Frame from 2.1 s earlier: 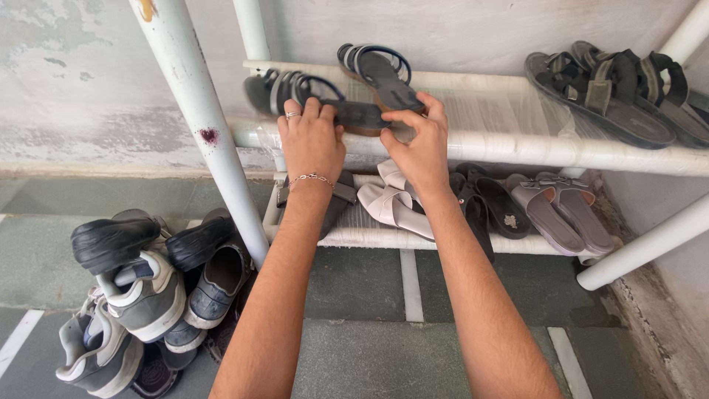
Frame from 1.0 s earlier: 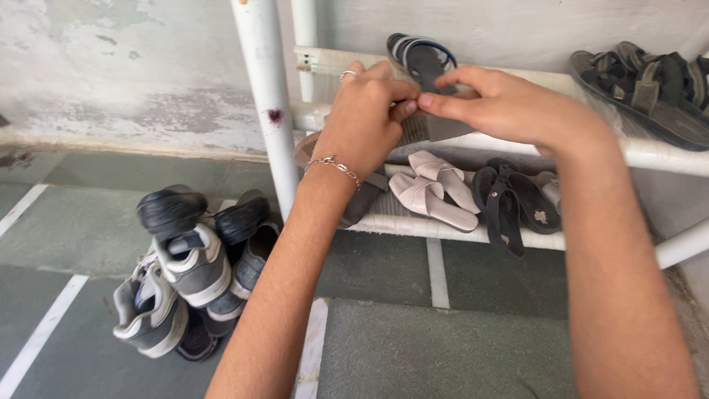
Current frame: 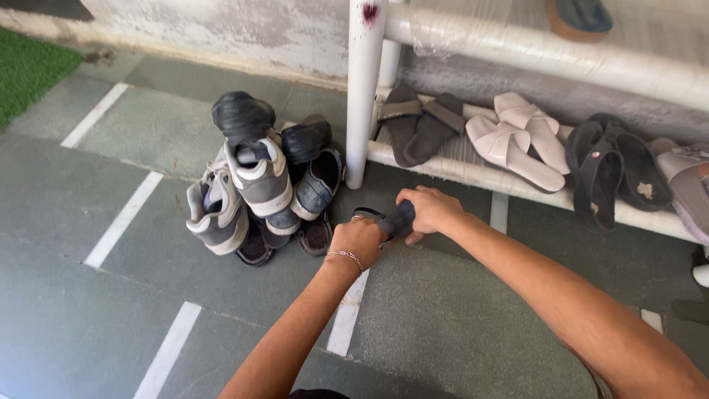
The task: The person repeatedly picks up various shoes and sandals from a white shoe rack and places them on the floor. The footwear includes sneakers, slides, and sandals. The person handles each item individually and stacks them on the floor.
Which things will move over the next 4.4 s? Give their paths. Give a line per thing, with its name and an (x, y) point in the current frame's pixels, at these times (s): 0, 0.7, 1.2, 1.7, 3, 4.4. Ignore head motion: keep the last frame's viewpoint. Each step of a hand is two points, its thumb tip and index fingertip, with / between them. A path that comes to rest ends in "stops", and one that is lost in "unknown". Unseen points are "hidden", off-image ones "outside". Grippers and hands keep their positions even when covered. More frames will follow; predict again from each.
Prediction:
navy sandal with striped straps: (382, 225) (351, 248) (354, 251) (363, 286) stops
navy sandal with striped straps: (578, 16) hidden hidden hidden outside (575, 28)
left hand: (379, 246)/(383, 241) (360, 266)/(358, 261) (360, 271)/(354, 267) (412, 240)/(414, 237) (598, 50)/(614, 17) (557, 69)/(595, 48)
right hand: (411, 246)/(401, 205) (399, 256)/(375, 228) (408, 256)/(384, 227) (436, 204)/(417, 189) (583, 53)/(621, 6) (606, 104)/(686, 44)

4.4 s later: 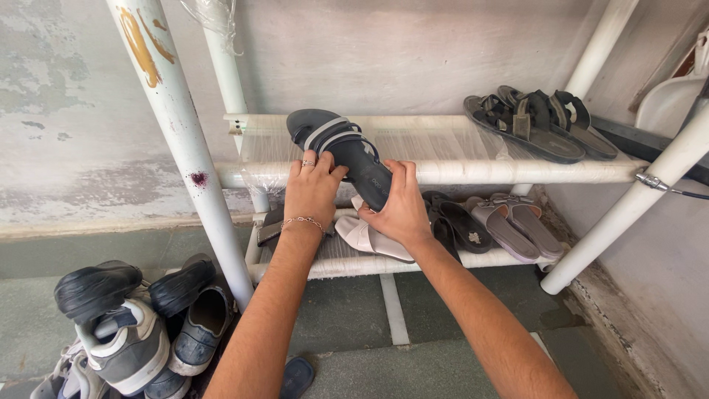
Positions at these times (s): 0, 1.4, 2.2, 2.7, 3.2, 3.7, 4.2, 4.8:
navy sandal with striped straps: (341, 153) (313, 377) outside outside outside outside outside outside
left hand: (325, 189)/(343, 171) (305, 387)/(298, 388) outside outside outside outside (280, 383)/(263, 389) (499, 192)/(496, 193)
right hand: (365, 205)/(388, 160) (353, 381)/(327, 338) outside/(267, 377) outside/(248, 377) outside outside (291, 369)/(284, 347) (547, 194)/(553, 179)

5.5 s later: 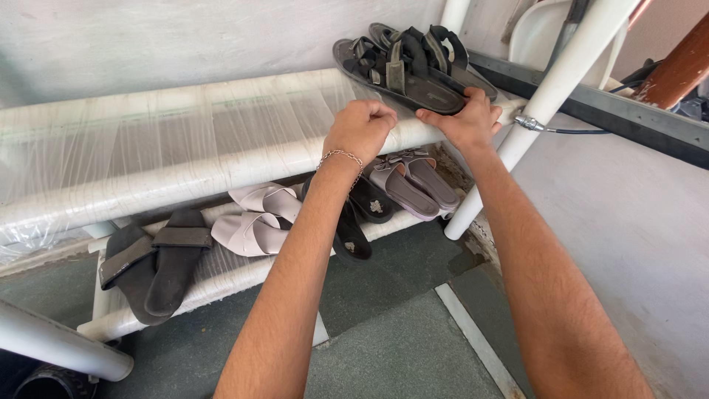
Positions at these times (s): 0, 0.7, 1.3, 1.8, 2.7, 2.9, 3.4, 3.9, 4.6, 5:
black sandal with grey straps: (397, 78) (388, 119) (374, 239) (278, 370) outside outside outside outside outside hidden
left hand: (391, 119)/(393, 117) (371, 138)/(352, 108) (353, 244)/(344, 228) outside/(261, 373) outside outside outside outside outside/(264, 370) (376, 274)/(374, 237)
right hand: (417, 116)/(467, 94) (407, 171)/(438, 137) (416, 303)/(441, 236) outside/(352, 336) outside outside outside outside outside/(244, 355) (369, 281)/(356, 231)

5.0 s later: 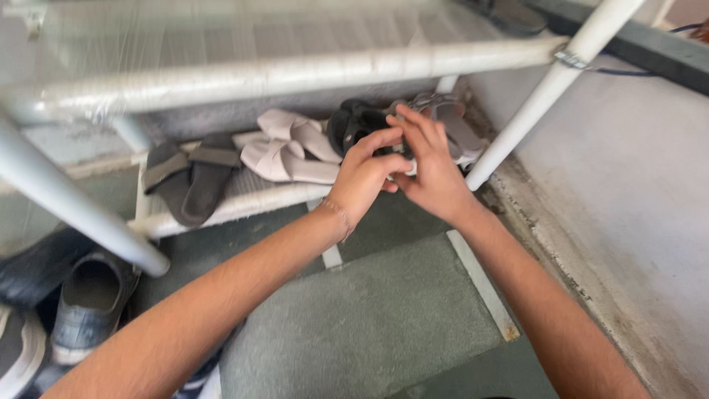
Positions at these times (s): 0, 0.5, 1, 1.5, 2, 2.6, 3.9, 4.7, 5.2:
black sandal with grey straps: (507, 13) (507, 13) outside outside outside (503, 2) (503, 48) (344, 209) (83, 394)
left hand: (402, 161)/(402, 135) (464, 66)/(460, 43) (463, 53)/(462, 36) (441, 49)/(444, 34) (449, 49)/(441, 37) (456, 64)/(458, 64) (468, 76)/(463, 84) (382, 275)/(391, 261) (127, 396)/(163, 382)
right hand: (395, 174)/(389, 119) (469, 60)/(499, 24) (497, 33)/(538, 4) (458, 24)/outside (455, 52)/(505, 34) (452, 81)/(501, 70) (460, 97)/(498, 82) (411, 276)/(422, 208) (175, 375)/(132, 333)

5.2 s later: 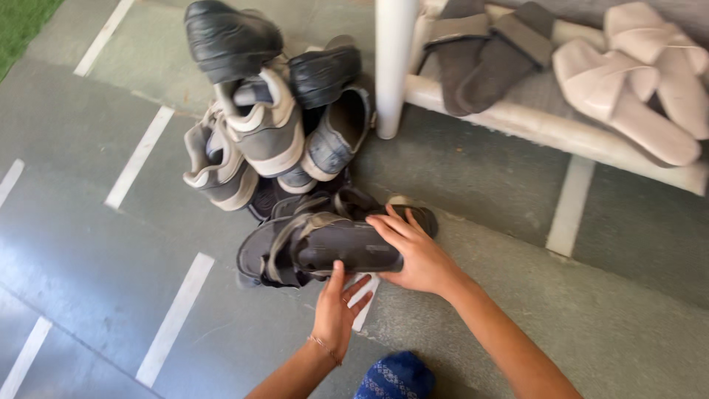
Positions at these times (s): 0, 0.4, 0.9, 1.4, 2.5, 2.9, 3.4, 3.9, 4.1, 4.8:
navy sandal with striped straps: (371, 256) (371, 256) (371, 256) (371, 256) (308, 225) (298, 233) stops
black sandal with grey straps: (321, 248) (279, 232) (238, 194) (240, 193) (230, 196) stops
grey slide with glittery band: (460, 50) (460, 50) (460, 50) (460, 50) (460, 50) (460, 50) (460, 50) (476, 45) (473, 47) (456, 108)
grey slide with glittery band: (507, 58) (507, 58) (507, 58) (507, 58) (507, 58) (507, 58) (507, 58) (540, 52) (536, 54) (525, 67)
left hand: (337, 262)/(357, 263) (286, 226)/(306, 235) (246, 188)/(266, 196) (266, 198)/(278, 203) (274, 267)/(300, 234) (329, 256)/(331, 236) (462, 149)/(471, 112) (474, 103)/(448, 88) (469, 98)/(446, 99) (446, 170)/(433, 157)
right hand: (378, 276)/(368, 217) (331, 235)/(306, 184) (296, 201)/(267, 151) (346, 274)/(315, 198) (318, 237)/(302, 215) (351, 235)/(347, 212) (491, 124)/(515, 111) (543, 104)/(554, 106) (515, 110)/(520, 120) (471, 170)/(469, 168)

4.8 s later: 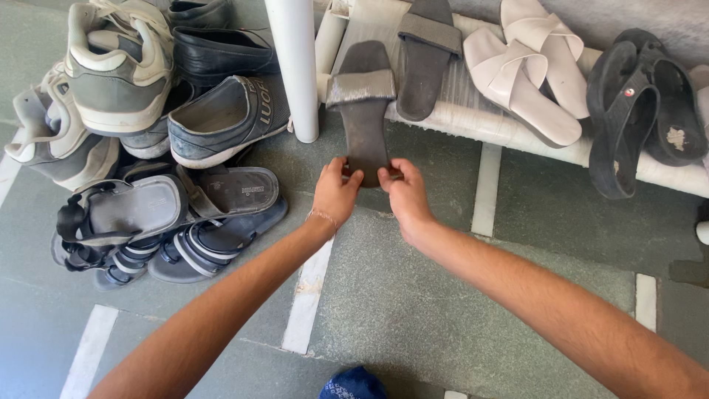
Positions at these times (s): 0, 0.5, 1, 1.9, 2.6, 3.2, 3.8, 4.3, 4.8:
grey slide with glittery band: (363, 109) (324, 175) (210, 183) (109, 196) (93, 192) (92, 204) (102, 207) stops
left hand: (360, 171)/(347, 159) (316, 247)/(305, 229) (239, 262)/(226, 250) (162, 263)/(154, 255) (155, 255)/(149, 248) (163, 252)/(154, 248) (163, 257)/(151, 250) (168, 256)/(153, 250) (174, 264)/(139, 251)
right hand: (381, 169)/(381, 167) (337, 245)/(345, 232) (262, 249)/(267, 233) (180, 248)/(185, 232) (161, 249)/(163, 230) (163, 257)/(166, 232) (169, 260)/(172, 233) (166, 266)/(168, 236) (188, 251)/(188, 222)

